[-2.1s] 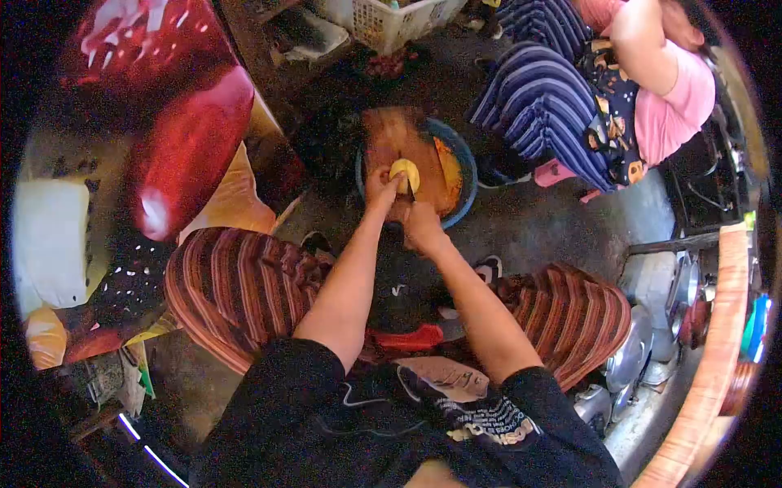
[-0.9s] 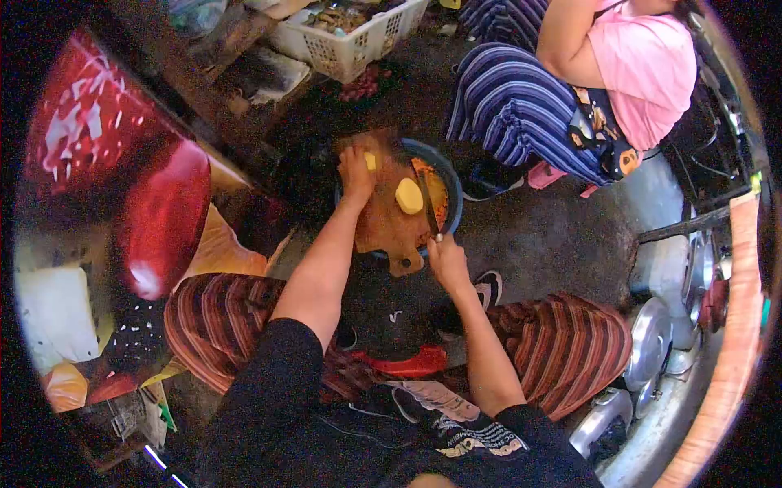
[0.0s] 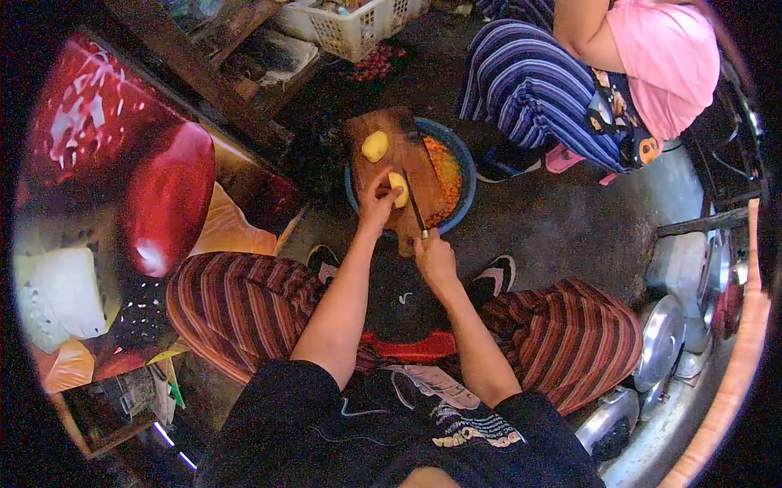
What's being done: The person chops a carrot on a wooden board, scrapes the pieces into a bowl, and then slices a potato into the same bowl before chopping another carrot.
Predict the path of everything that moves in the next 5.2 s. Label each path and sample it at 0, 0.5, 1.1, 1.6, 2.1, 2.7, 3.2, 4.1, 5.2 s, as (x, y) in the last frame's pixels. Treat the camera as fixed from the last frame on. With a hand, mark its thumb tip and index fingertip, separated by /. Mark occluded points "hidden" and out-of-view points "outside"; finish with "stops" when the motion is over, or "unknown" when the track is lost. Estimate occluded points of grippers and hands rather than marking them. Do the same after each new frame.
kitchen knife: (415, 207) (418, 215) (410, 215) (413, 204) (408, 209) (403, 215) (447, 194) (420, 209) (418, 208)
left hand: (401, 187)/(392, 168) (404, 188)/(394, 169) (404, 190)/(396, 171) (396, 183)/(391, 171) (397, 183)/(391, 172) (393, 182)/(389, 170) (422, 192)/(408, 173) (406, 205)/(396, 178) (402, 214)/(395, 180)
right hand: (418, 239)/(430, 238) (421, 245)/(433, 247) (411, 239)/(421, 239) (417, 240)/(429, 241) (411, 239)/(424, 243) (402, 233)/(414, 225) (446, 224)/(453, 231) (425, 239)/(438, 240) (422, 241)/(434, 241)

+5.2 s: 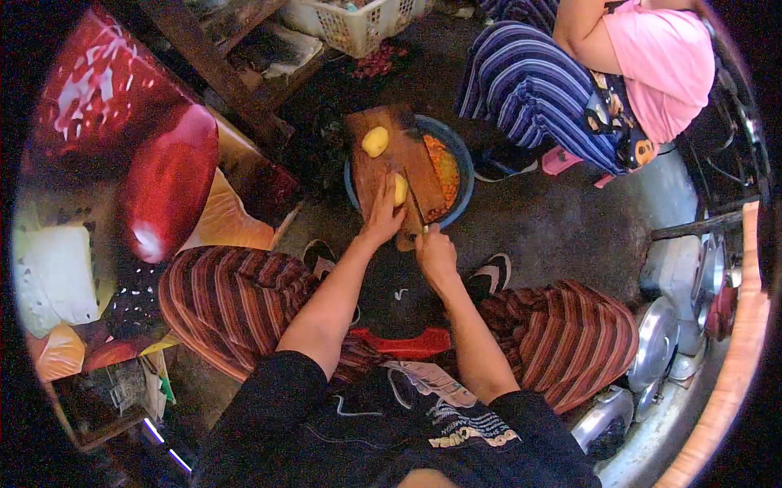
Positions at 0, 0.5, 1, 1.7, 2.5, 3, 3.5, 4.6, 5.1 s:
kitchen knife: (417, 203) (416, 203) (414, 203) (409, 208) (422, 230) (407, 207) (405, 209) (397, 206) (395, 205)
left hand: (401, 208)/(395, 173) (401, 204)/(390, 170) (398, 199)/(396, 174) (398, 200)/(399, 175) (397, 206)/(401, 186) (392, 203)/(393, 181) (392, 204)/(392, 181) (386, 204)/(386, 184) (382, 206)/(383, 184)
right hand: (421, 235)/(432, 235) (420, 235)/(432, 236) (419, 234)/(432, 235) (415, 236)/(427, 236) (426, 262)/(439, 263) (412, 236)/(425, 237) (407, 238)/(419, 232) (403, 238)/(415, 228) (400, 240)/(410, 234)

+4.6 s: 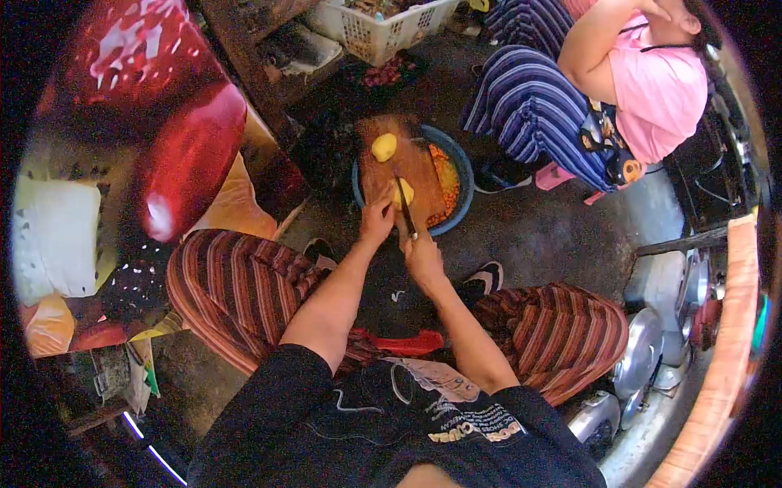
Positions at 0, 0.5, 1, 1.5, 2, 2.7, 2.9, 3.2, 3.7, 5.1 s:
kitchen knife: (404, 207) (403, 206) (400, 219) (449, 205) (441, 204) (424, 199) (426, 197) (425, 200) (424, 196) (414, 195)
peeled potato half: (402, 193) (402, 193) (403, 194) (407, 188) (417, 184) stops
left hand: (393, 205)/(393, 187) (389, 207)/(391, 187) (390, 203)/(393, 185) (413, 193)/(386, 171) (407, 199)/(407, 171) (406, 195)/(403, 173) (406, 192)/(403, 170) (401, 195)/(398, 175) stops
right hand: (409, 238)/(419, 229) (406, 239)/(415, 235) (402, 240)/(413, 241) (458, 238)/(461, 248) (444, 232)/(453, 233) (430, 227)/(440, 228) (434, 224)/(442, 225) (434, 229)/(443, 228) (433, 226)/(443, 225) (422, 221)/(430, 224)

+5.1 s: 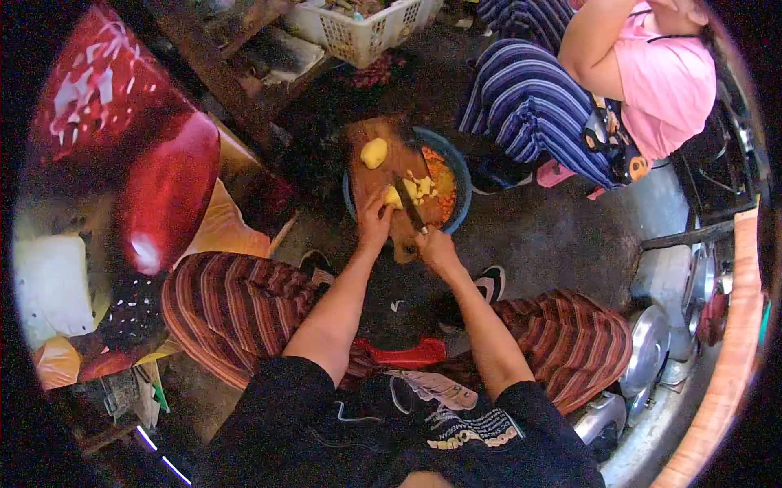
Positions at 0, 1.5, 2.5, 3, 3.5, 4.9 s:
kitchen knife: (408, 205) (402, 208) (412, 199) (402, 193) (450, 198) (417, 213)
peeled potato half: (374, 152) (374, 152) (377, 147) (372, 138) (389, 184) (399, 191)
peeled potato half: (403, 192) (406, 192) (425, 183) (445, 181) stops
left hand: (391, 203)/(388, 185) (382, 203)/(379, 192) (380, 149)/(371, 134) (385, 134)/(362, 125) (399, 186)/(385, 165) (405, 184)/(395, 173)
right hand: (417, 232)/(425, 234) (415, 241)/(425, 239) (422, 228)/(431, 227) (410, 222)/(419, 226) (451, 226)/(459, 228) (421, 241)/(432, 239)

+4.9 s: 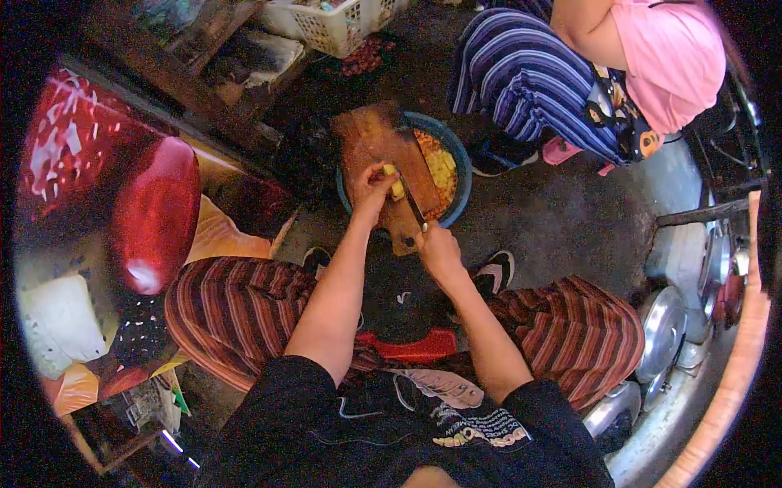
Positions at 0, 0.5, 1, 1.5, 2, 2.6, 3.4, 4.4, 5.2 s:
kitchen knife: (413, 205) (411, 198) (409, 198) (404, 207) (424, 235) (423, 220) (415, 215) (412, 210) (404, 206)
peeled potato half: (393, 182) (395, 181) (399, 182) (402, 183) (390, 185) (377, 187) (387, 190) stops
left hand: (398, 174)/(387, 164) (394, 174)/(386, 164) (394, 176)/(387, 166) (397, 176)/(398, 160) (415, 170)/(411, 160) (378, 192)/(370, 173) (390, 206)/(380, 174) (387, 204)/(381, 175) (386, 205)/(386, 180)
right hand: (418, 234)/(431, 230) (418, 226)/(427, 226) (418, 232)/(428, 232) (406, 227)/(416, 227) (437, 261)/(446, 262) (439, 255)/(446, 253) (423, 245)/(434, 240) (418, 240)/(429, 236) (416, 240)/(426, 236)

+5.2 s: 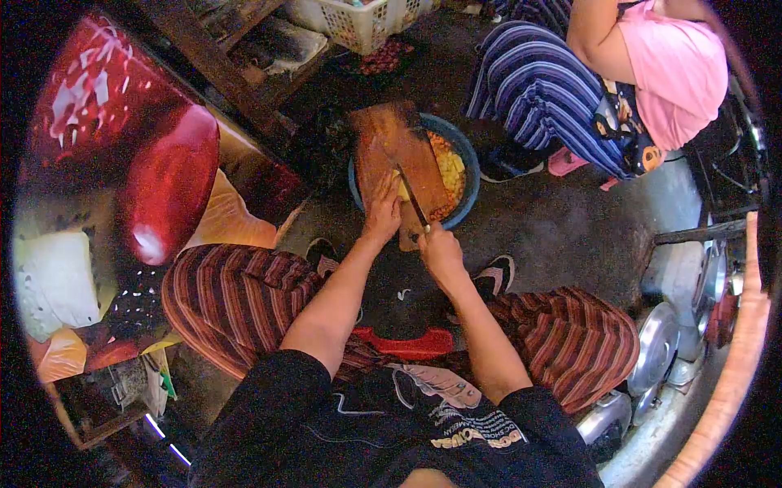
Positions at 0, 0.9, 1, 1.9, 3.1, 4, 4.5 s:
kitchen knife: (414, 201) (411, 200) (410, 200) (405, 199) (433, 207) (424, 200) (422, 199)
left hand: (397, 199)/(398, 175) (394, 201)/(395, 178) (392, 201)/(394, 177) (391, 202)/(389, 188) (414, 181)/(388, 167) (398, 196)/(402, 175) (397, 197)/(396, 179)

